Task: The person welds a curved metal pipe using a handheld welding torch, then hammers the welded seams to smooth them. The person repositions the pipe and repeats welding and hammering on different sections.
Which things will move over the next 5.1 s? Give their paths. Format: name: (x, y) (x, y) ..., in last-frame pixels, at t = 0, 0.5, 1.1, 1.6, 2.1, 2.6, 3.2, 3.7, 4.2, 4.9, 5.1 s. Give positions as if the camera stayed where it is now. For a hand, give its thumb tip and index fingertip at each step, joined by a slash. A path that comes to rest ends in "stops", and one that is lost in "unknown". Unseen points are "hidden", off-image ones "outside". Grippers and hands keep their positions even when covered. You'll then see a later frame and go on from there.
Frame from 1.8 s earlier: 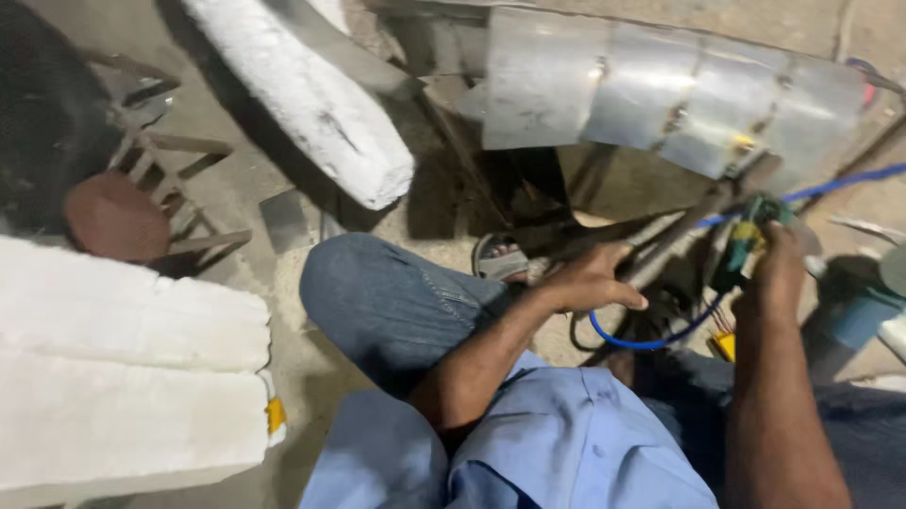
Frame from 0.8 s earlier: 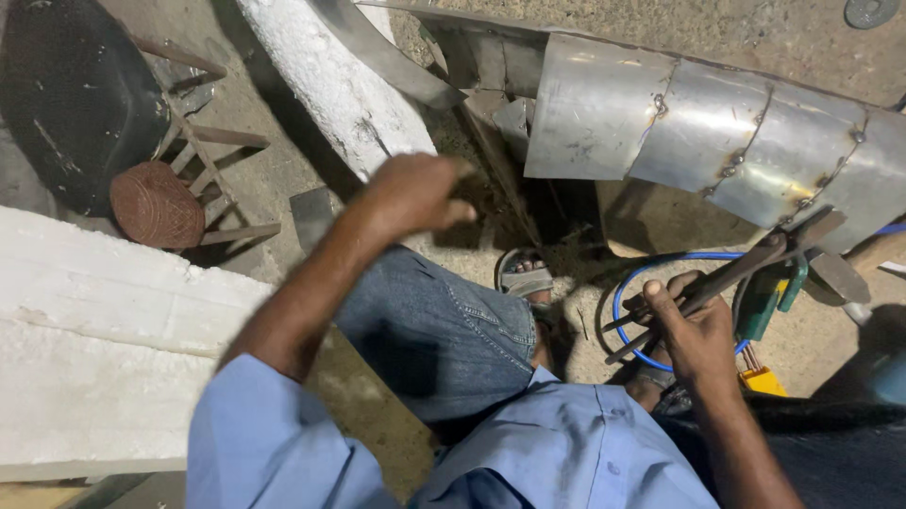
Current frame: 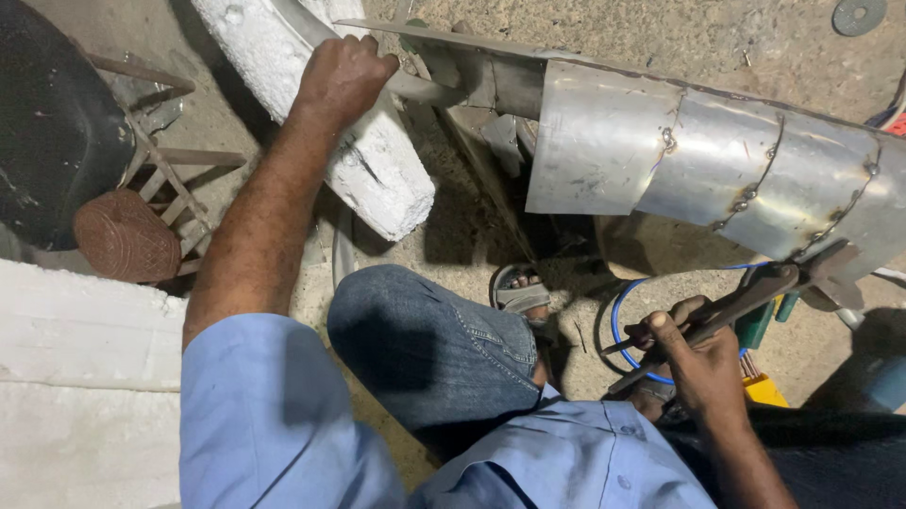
long iron tongs: (736, 307) (740, 307) (745, 305) (747, 313) (739, 306) (728, 290) (710, 293) (661, 264) (716, 279) (732, 276) (733, 271)
plain curved sheet metal strip: (347, 57) (359, 56) (404, 59) (413, 56) (411, 25) (356, 105) (250, 209) (278, 296) (322, 329) (277, 316) (186, 265)
notched curved sheet metal strip: hidden hidden hidden (421, 70) (413, 63) (377, 143) (248, 244) (309, 278) (335, 283) stops
left hand: (366, 66)/(382, 61) (359, 61)/(371, 50) (411, 123)/(404, 127) (418, 75)/(403, 40) (409, 63)/(394, 44) (361, 109)/(336, 113) (284, 235)/(269, 239) (275, 326)/(274, 328) (343, 351)/(335, 367) (303, 318)/(309, 334) (231, 275)/(240, 291)
right hand: (654, 316)/(667, 335) (662, 317)/(675, 333) (672, 319)/(679, 334) (673, 325)/(678, 330) (668, 313)/(672, 319) (669, 291)/(671, 308) (649, 294)/(658, 307) (600, 274)/(615, 281) (668, 299)/(672, 310) (686, 290)/(690, 311) (683, 288)/(684, 304)

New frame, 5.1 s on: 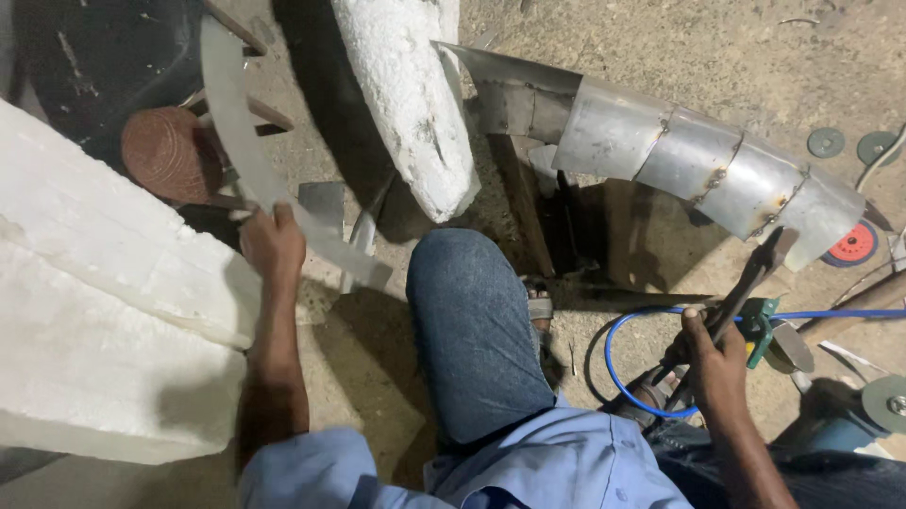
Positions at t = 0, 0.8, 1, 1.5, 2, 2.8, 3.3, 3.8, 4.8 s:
long iron tongs: (736, 304) (730, 315) (729, 316) (730, 314) (734, 321) (732, 320) (733, 325) (737, 323) (737, 315)
plain curved sheet metal strip: (259, 177) (414, 40) (407, 24) (450, 34) (461, 43) (420, 20) (419, 27) (427, 31) (430, 21)
left hand: (282, 206)/(279, 226) outside outside outside outside outside outside outside outside
right hand: (691, 312)/(688, 328) (686, 323)/(681, 344) (685, 326)/(682, 348) (686, 323)/(681, 343) (687, 335)/(682, 351) (683, 331)/(680, 354) (685, 332)/(681, 353) (686, 332)/(683, 354) (683, 331)/(674, 349)

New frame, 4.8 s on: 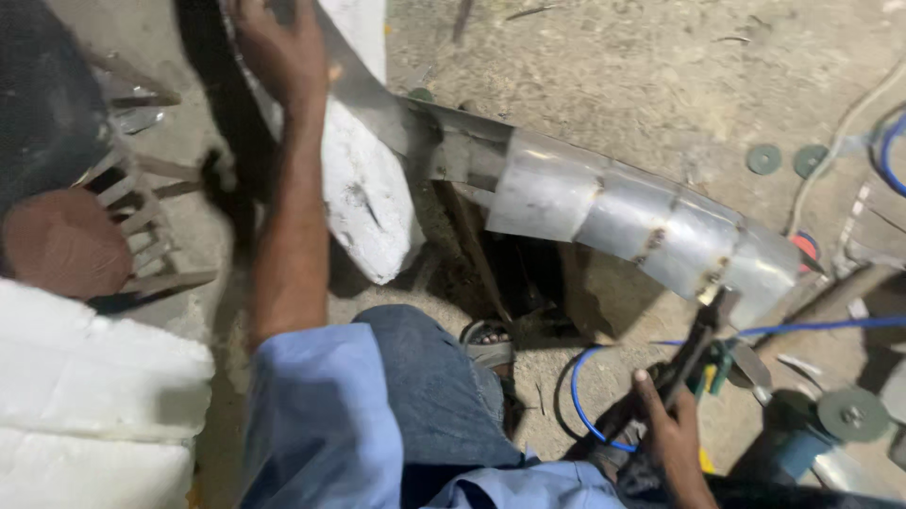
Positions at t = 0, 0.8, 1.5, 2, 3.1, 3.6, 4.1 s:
long iron tongs: (691, 356) (674, 353) (685, 347) (678, 339) (692, 354) stops
green welding electrode holder: (715, 368) (715, 368) (715, 368) (715, 368) (747, 372) outside outside
plain curved sheet metal strip: (340, 71) (420, 150) stops
left hand: outside (647, 469)/(629, 385) (695, 441)/(658, 403) (680, 421)/(663, 404) (682, 431)/(681, 423) (675, 421)/(673, 410) (680, 424)/(674, 416)
right hand: (640, 377)/(634, 395) (643, 378)/(634, 385) (687, 382)/(655, 397) (675, 385)/(658, 402) (723, 374)/(709, 383) outside outside

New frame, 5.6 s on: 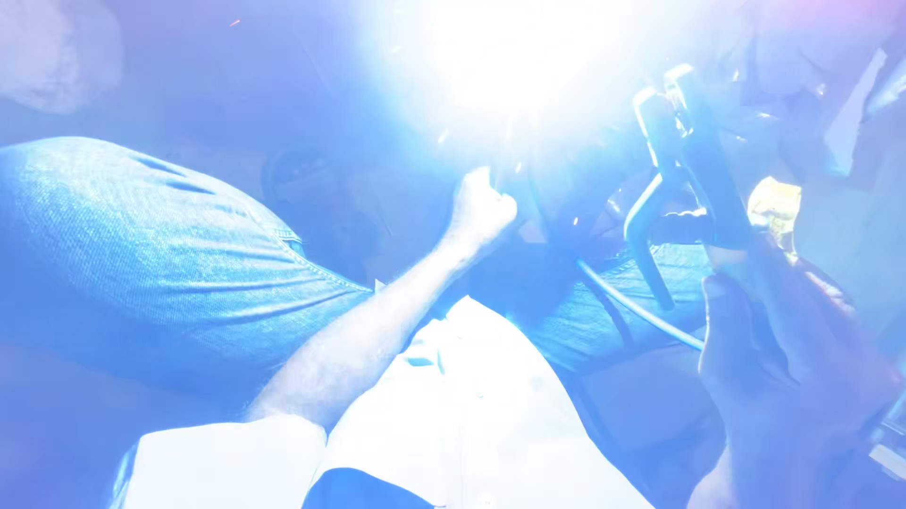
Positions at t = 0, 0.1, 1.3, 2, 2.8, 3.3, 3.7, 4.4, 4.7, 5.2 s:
long iron tongs: hidden hidden (482, 108) (488, 108) (490, 112) (490, 112) (490, 113) (500, 112) (500, 115) (501, 120)
green welding electrode holder: (694, 177) (687, 177) (596, 238) (610, 213) (621, 211) (635, 210) (691, 207) (645, 207) (636, 208) (662, 240)
left hand: (506, 194)/(508, 179) (502, 202)/(501, 195) (490, 183)/(491, 178) (492, 182)/(495, 179) (494, 184)/(495, 182) (476, 213)/(469, 221) (489, 192)/(481, 185) (500, 189)/(495, 187) (485, 206)/(481, 205) (506, 198)/(497, 190)
right hand: (719, 283)/(751, 253) (717, 282)/(760, 250) (611, 327)/(643, 295) (621, 299)/(653, 273) (633, 295)/(666, 269) (661, 287)/(701, 241) (674, 321)/(725, 281) (657, 311)/(697, 273) (652, 307)/(692, 266) (656, 335)/(700, 296)

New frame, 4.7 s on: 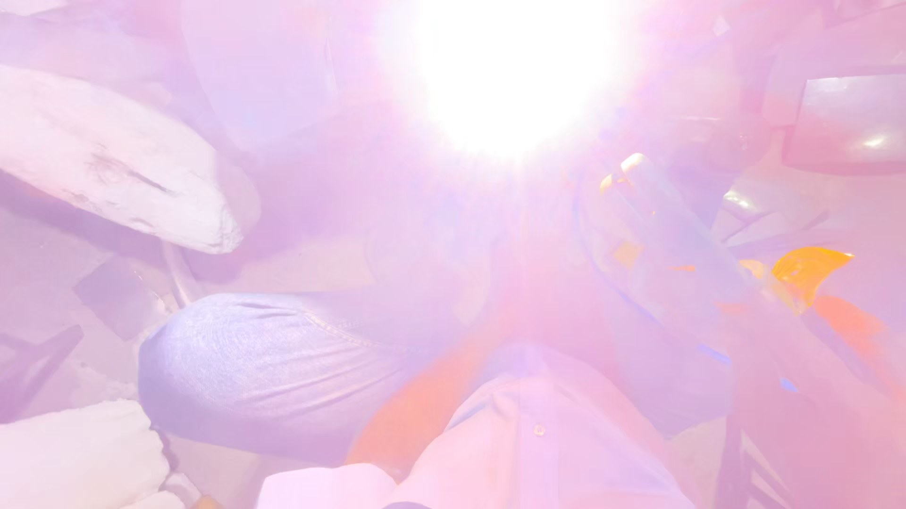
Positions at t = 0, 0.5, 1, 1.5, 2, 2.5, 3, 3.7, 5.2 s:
long iron tongs: (535, 161) (537, 165) (570, 163) (594, 172) (592, 176) (589, 177) (587, 181) (601, 199) (634, 198)
green welding electrode holder: (672, 240) (720, 269) (735, 286) (713, 302) (715, 293) (709, 289) (712, 288) (745, 320) outside
left hand: (549, 244)/(545, 244) (560, 237)/(548, 232) (590, 238)/(580, 234) (607, 251)/(607, 245) (602, 255)/(604, 248) (601, 254)/(603, 248) (594, 253)/(596, 245) (610, 276)/(610, 269) (651, 277)/(649, 268)
right hand: (731, 346)/(755, 300) (749, 378)/(782, 333) (776, 384)/(821, 347) (773, 370)/(794, 356) (765, 362)/(792, 350) (763, 362)/(786, 347) (761, 359)/(788, 347) (787, 400)/(822, 382) outside

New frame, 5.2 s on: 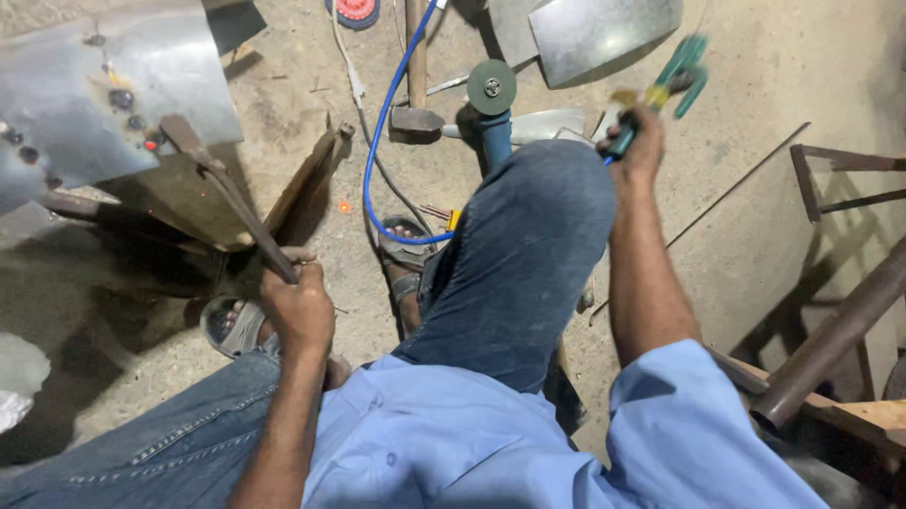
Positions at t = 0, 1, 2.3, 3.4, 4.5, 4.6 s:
curved welded metal pipe section: (64, 106) (64, 106) (65, 108) outside outside outside
long iron tongs: (234, 198) (214, 195) (215, 210) (278, 266) hidden hidden
left hand: (312, 265)/(310, 257) (282, 266)/(273, 256) outside unknown
right hand: (641, 96)/(639, 100) (566, 141)/(575, 111) (203, 252)/(230, 259) (311, 307)/(281, 259) outside outside

